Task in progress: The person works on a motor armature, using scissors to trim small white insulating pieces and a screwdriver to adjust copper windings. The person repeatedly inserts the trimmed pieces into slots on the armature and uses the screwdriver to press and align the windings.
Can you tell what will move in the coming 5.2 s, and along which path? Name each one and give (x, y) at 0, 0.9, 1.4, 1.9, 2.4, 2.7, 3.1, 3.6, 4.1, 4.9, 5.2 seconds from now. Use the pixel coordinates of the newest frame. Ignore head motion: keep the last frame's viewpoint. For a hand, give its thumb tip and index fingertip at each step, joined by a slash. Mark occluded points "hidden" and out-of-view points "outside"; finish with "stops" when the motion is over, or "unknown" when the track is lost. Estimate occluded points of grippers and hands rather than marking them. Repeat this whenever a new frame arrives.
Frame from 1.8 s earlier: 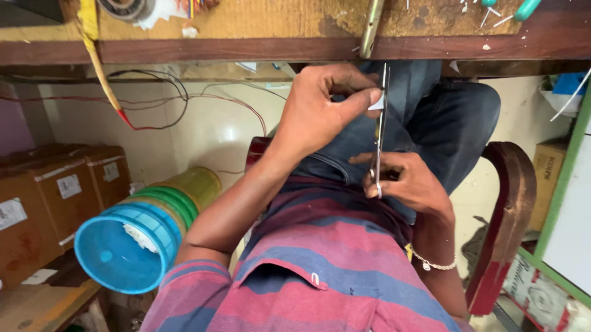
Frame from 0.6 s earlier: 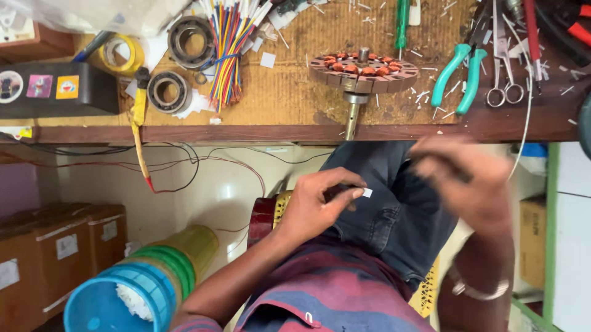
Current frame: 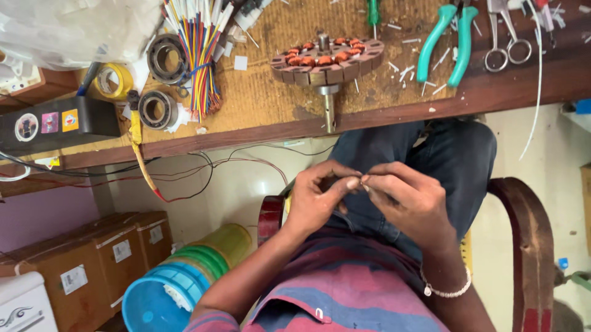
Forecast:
small white insulating piece: (361, 179) (342, 175) (365, 170) (350, 177) (346, 172) (356, 179) (348, 183) (352, 183) (381, 83) (376, 40) (362, 45)
motor armature with copper windings: (326, 61) (326, 61) (326, 61) (326, 61) (326, 61) (326, 61) (326, 61) (326, 61) (350, 64) (351, 41) (347, 42)
left hand: (353, 180)/(358, 177) (344, 175)/(341, 164) (355, 177)/(356, 169) (341, 180)/(344, 175) (342, 179)/(337, 174) (344, 183)/(341, 174) (352, 208)/(346, 186) (347, 191)/(344, 183) (338, 103)/(350, 52) (350, 60)/(358, 10) (347, 54)/(353, 15)
right hand: (365, 183)/(371, 179) (348, 180)/(351, 173) (370, 166)/(378, 167) (353, 187)/(356, 184) (352, 172)/(357, 164) (349, 183)/(361, 173) (359, 178)/(361, 172) (356, 179)/(354, 176) (389, 80)/(400, 82) (393, 35)/(383, 25) (383, 49)/(370, 36)

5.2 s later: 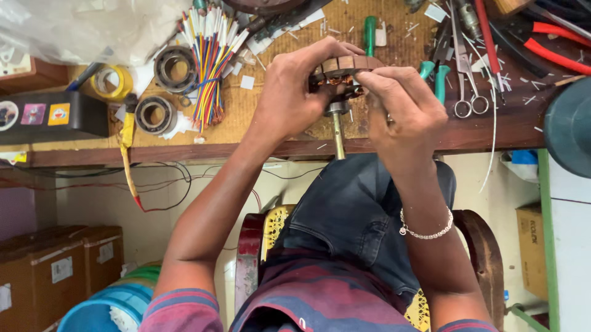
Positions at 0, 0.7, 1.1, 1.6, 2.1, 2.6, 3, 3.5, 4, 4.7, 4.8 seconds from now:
small white insulating piece: (356, 78) (352, 92) (360, 105) (364, 108) (361, 112) (360, 95) (358, 91) (354, 91) (353, 94) (344, 120) (342, 124)
motor armature with copper windings: (342, 74) (340, 88) (352, 96) (355, 99) (352, 104) (344, 87) (351, 80) (347, 84) (338, 95) (335, 101) (334, 103)
left hand: (340, 84)/(351, 52) (338, 96)/(343, 80) (343, 114)/(350, 78) (340, 117)/(338, 97) (342, 112)/(336, 96) (329, 99)/(332, 81) (336, 108)/(329, 78) (332, 102)/(332, 73) (333, 105)/(334, 78) (321, 114)/(325, 88) (321, 114)/(328, 89)
right hand: (372, 84)/(364, 72) (370, 87)/(363, 83) (370, 101)/(370, 100) (372, 117)/(367, 111) (372, 123)/(365, 115) (370, 93)/(375, 91) (374, 93)/(369, 90) (368, 99)/(357, 94) (356, 105)/(354, 102) (345, 112)/(340, 110) (343, 115)/(343, 114)

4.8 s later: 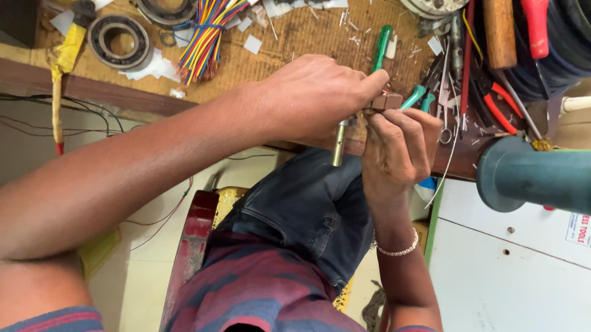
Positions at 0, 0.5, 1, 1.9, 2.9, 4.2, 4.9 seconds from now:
small white insulating piece: (369, 125) (358, 140) (364, 125) (364, 131) hidden (354, 133) (353, 134)
motor armature with copper windings: (366, 101) (351, 123) (356, 112) (355, 109) (350, 118) stops
left hand: (346, 108)/(364, 86) (347, 147)/(361, 105) (353, 139)/(354, 98) (353, 134)/(348, 103) (347, 143)/(340, 123) (343, 143)/(336, 132) (336, 141)/(333, 129)
right hand: (369, 116)/(376, 116) (351, 137)/(378, 107) (357, 127)/(388, 96) (358, 126)/(389, 91) (351, 139)/(375, 113) (349, 141)/(366, 122) (354, 134)/(366, 121)

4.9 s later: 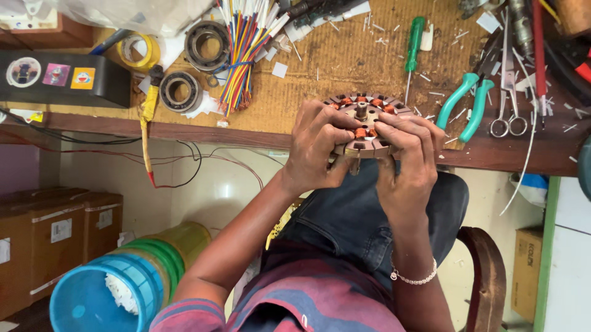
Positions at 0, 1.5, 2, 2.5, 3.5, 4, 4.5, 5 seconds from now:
motor armature with copper windings: (362, 125) (365, 65) (382, 70) (388, 89) (373, 76) (376, 73) (371, 67) (362, 80)
green-handled screwdriver: (414, 51) (414, 51) (448, 37) (474, 136) (422, 139) (458, 113) (503, 120) (489, 118)
left hand: (356, 147)/(346, 137) (344, 95)/(354, 67) (362, 91)/(374, 61) (373, 116)/(388, 79) (371, 91)/(383, 61) (369, 94)/(389, 58) (359, 87)/(381, 55) (363, 102)/(353, 74)
right hand: (371, 139)/(381, 124) (441, 28)/(451, 12) (439, 49)/(469, 4) (464, 136)/(502, 112) (393, 113)/(417, 118) (433, 101)/(453, 92) (485, 114)/(513, 102) (458, 101)/(514, 93)

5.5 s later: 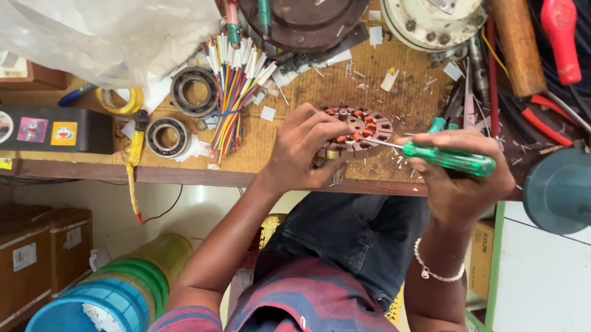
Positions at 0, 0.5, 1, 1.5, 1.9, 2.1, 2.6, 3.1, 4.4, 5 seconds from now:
motor armature with copper windings: (351, 131) (352, 131) (347, 131) (344, 134) (349, 133) (350, 135) (337, 129) (336, 135) (326, 141) (329, 140)
green-handled screwdriver: (436, 156) (425, 164) (405, 166) (417, 158) (447, 155) (458, 153) (443, 158) (425, 167) (382, 164) (400, 159)
left hand: (346, 158)/(346, 128) (349, 154)/(358, 125) (347, 154)/(356, 128) (343, 155)/(353, 131) (345, 155)/(356, 130) (350, 164)/(355, 129) (331, 161)/(329, 132) (330, 164)/(329, 139) (336, 163)/(336, 138) (330, 164)/(332, 138)
right hand: (408, 150)/(443, 138) (393, 155)/(429, 143) (375, 155)/(406, 149) (393, 148)/(421, 144) (430, 149)/(452, 139) (449, 152)/(469, 140) (428, 155)/(449, 146) (399, 159)/(425, 150) (355, 154)/(373, 143) (375, 153)/(400, 144)

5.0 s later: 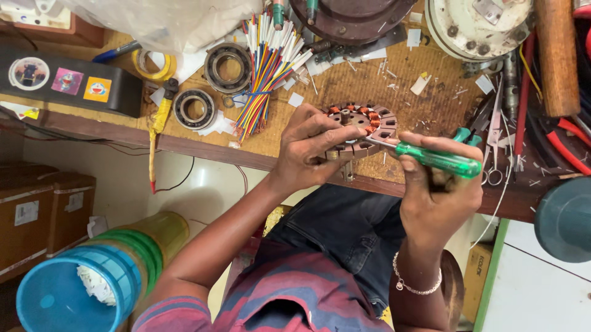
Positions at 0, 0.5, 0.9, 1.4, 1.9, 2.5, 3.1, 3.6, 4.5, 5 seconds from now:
motor armature with copper windings: (356, 130) (357, 130) (359, 130) (358, 126) (354, 126) (352, 129) (353, 131) (369, 139) (377, 146) (374, 146)
green-handled screwdriver: (428, 157) (473, 161) (465, 150) (443, 145) (420, 154) (421, 159) (470, 173) (429, 182) (439, 193) (441, 194)
left hand: (351, 154)/(361, 128) (344, 154)/(358, 126) (365, 149)/(360, 127) (359, 149)/(355, 119) (361, 152)/(368, 119) (359, 153)/(363, 126) (349, 153)/(360, 127) (362, 154)/(376, 132) (365, 162)/(391, 137) (362, 158)/(384, 136)
right hand: (404, 147)/(430, 142) (453, 150)/(474, 139) (447, 150)/(468, 135) (424, 139)/(443, 132) (397, 144)/(416, 134) (397, 149)/(415, 145) (441, 164)/(460, 148) (412, 173)/(431, 166) (422, 185)/(440, 179) (425, 187)/(442, 177)

